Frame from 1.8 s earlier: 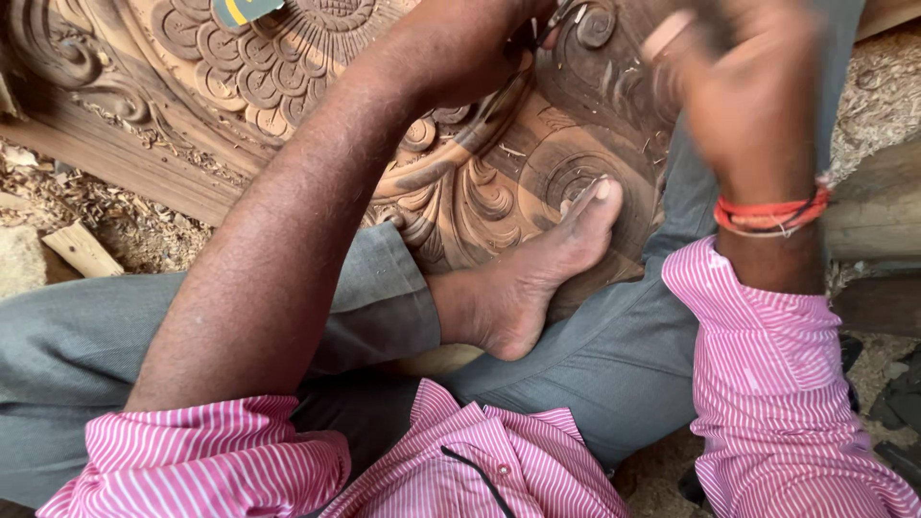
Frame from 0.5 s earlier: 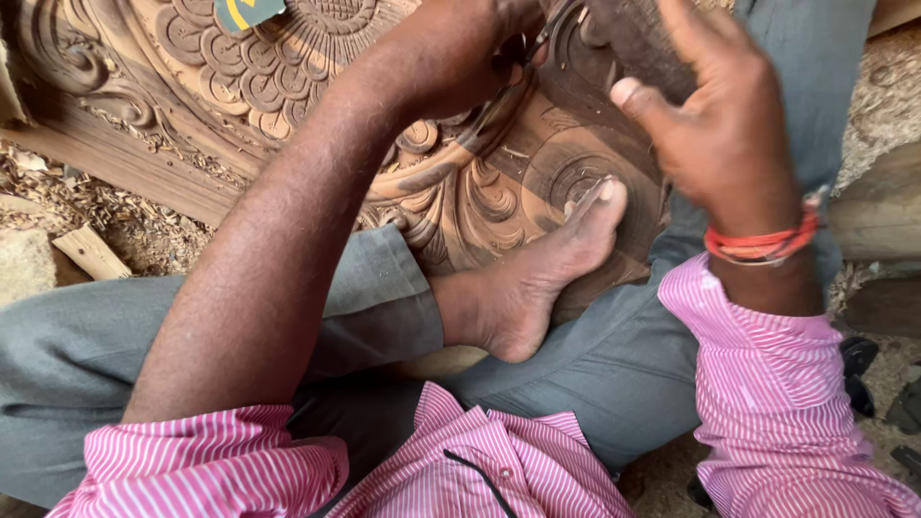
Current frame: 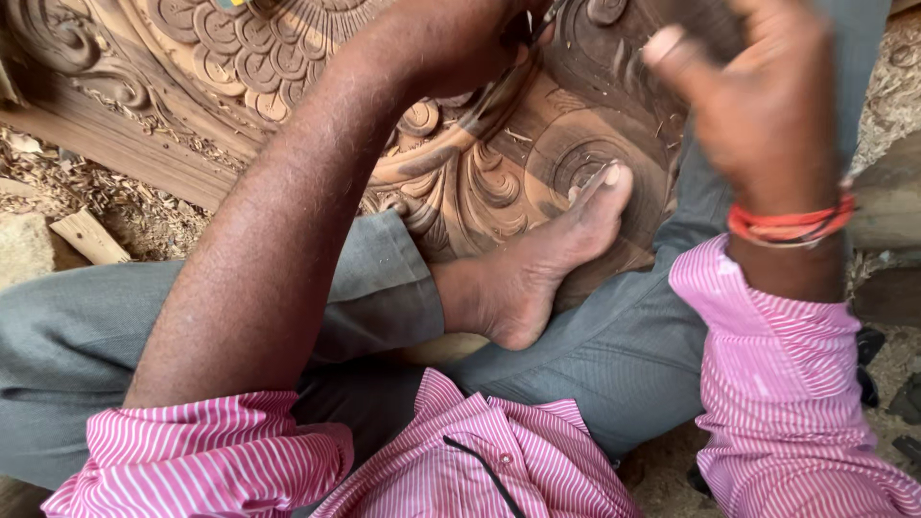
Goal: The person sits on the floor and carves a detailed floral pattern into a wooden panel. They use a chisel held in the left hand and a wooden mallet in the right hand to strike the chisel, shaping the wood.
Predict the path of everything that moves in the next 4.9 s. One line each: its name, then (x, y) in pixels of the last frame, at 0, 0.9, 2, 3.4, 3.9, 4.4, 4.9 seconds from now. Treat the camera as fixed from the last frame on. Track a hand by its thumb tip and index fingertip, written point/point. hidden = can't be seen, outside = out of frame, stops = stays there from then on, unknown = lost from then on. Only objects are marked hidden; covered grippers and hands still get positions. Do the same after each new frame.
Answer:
thin metal chisel: (530, 35) (528, 45) (520, 46) (502, 58) (503, 64) (517, 59) (519, 67)
dark wooden mallet stick: (705, 29) (736, 34) (672, 43) (737, 66) (738, 59) (717, 45) (657, 44)
left hand: (516, 50)/(527, 31) (514, 60)/(532, 42) (497, 63)/(505, 51) (516, 40)/(516, 26) (512, 63)/(515, 44) (502, 74)/(518, 59) (501, 71)/(523, 53)
right hand: (672, 48)/(688, 20) (680, 36)/outside (645, 82)/(662, 18) (704, 40)/(733, 10) (691, 32)/outside (663, 54)/(685, 33) (628, 85)/(662, 22)

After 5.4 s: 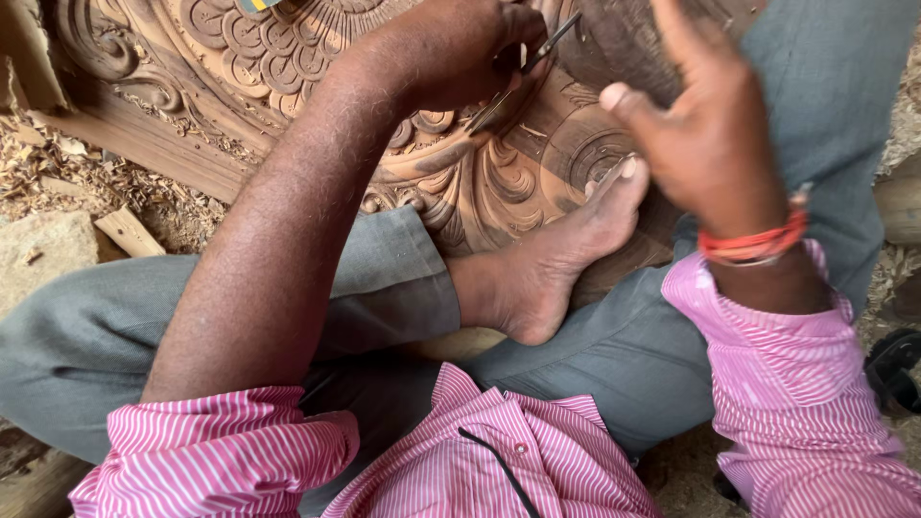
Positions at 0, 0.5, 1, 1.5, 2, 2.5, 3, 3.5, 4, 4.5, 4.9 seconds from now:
thin metal chisel: (530, 65) (532, 65) (503, 46) (516, 48) (520, 53) (521, 60) (517, 65) (520, 71) stops
dark wooden mallet stick: (633, 43) (682, 38) (747, 41) (745, 41) (726, 32) (679, 40) (722, 38) (747, 35) (624, 49) (639, 50) (631, 53)
left hand: (523, 56)/(545, 42) (510, 68)/(532, 54) (509, 26)/(505, 28) (523, 23)/(526, 24) (526, 46)/(529, 34) (527, 59)/(531, 47) (512, 67)/(508, 52) (505, 80)/(512, 53) (497, 67)/(507, 60) (502, 74)/(515, 59) (501, 68)/(525, 59)
right hand: (635, 72)/(659, 42) (667, 60)/(690, 30) (699, 49)/(725, 15) (705, 30)/(726, 6) (676, 45)/(688, 34) (680, 59)/(710, 32) (659, 70)/(688, 27) (678, 50)/(715, 45) (656, 53)/(676, 26) (625, 94)/(645, 38) (642, 87)/(662, 50)

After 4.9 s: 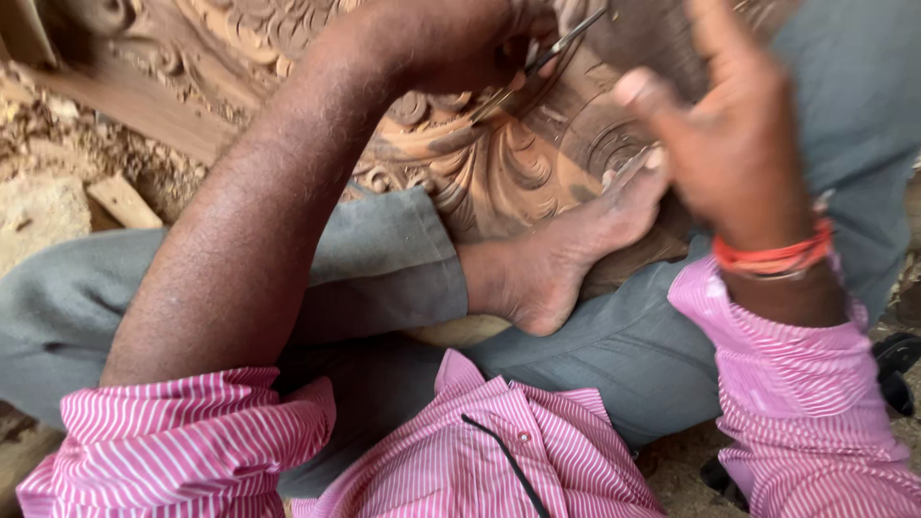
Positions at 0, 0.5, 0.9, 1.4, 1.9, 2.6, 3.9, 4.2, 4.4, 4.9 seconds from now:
thin metal chisel: (540, 63) (538, 65) (532, 75) (442, 117) (439, 207) (313, 290) (457, 217) outside outside hidden
dark wooden mallet stick: (659, 40) (713, 32) (721, 25) (753, 21) (716, 37) (733, 60) (741, 91) (753, 23) outside outside
left hand: (518, 52)/(543, 44) (509, 60)/(534, 49) (500, 61)/(493, 51) (450, 105)/(452, 98) (447, 227)/(452, 192) (278, 291)/(268, 259) (460, 218)/(447, 192) outside outside (723, 45)/outside
right hand: (669, 78)/(692, 39) (667, 48)/outside (671, 50)/outside (715, 45)/outside (710, 49)/(694, 49) (683, 120)/(700, 89) (723, 141)/(699, 134) (711, 112)/(753, 50) (745, 78)/outside outside

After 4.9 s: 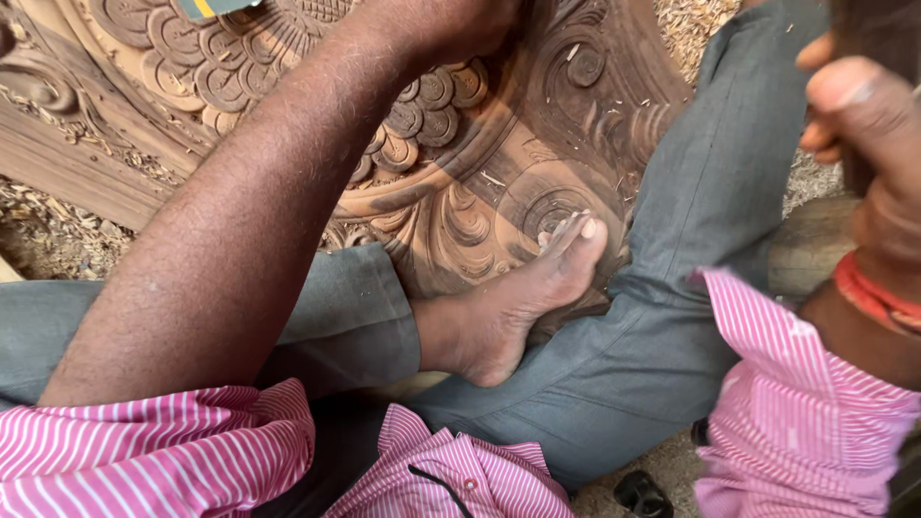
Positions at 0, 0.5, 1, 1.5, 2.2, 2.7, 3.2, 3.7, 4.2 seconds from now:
dark wooden mallet stick: (871, 36) (884, 65) (843, 31) (854, 23) (870, 13) (860, 16) (847, 20) (822, 33) (873, 57)
left hand: (626, 164)/(618, 97) (566, 229)/(580, 228) (559, 232)/(583, 228) (557, 236)/(585, 226) (564, 256)/(591, 215) (556, 236)/(580, 224) (561, 252)/(591, 219) (560, 239)/(583, 227) (557, 237)/(578, 229)
right hand: (844, 97)/(821, 90) (850, 76)/(836, 94) (849, 75)/(835, 93) (841, 64)/(830, 90) (829, 73)/(823, 95) (839, 73)/(831, 98) (817, 86)/(800, 108) (813, 92)/(813, 130) (826, 74)/(813, 109)

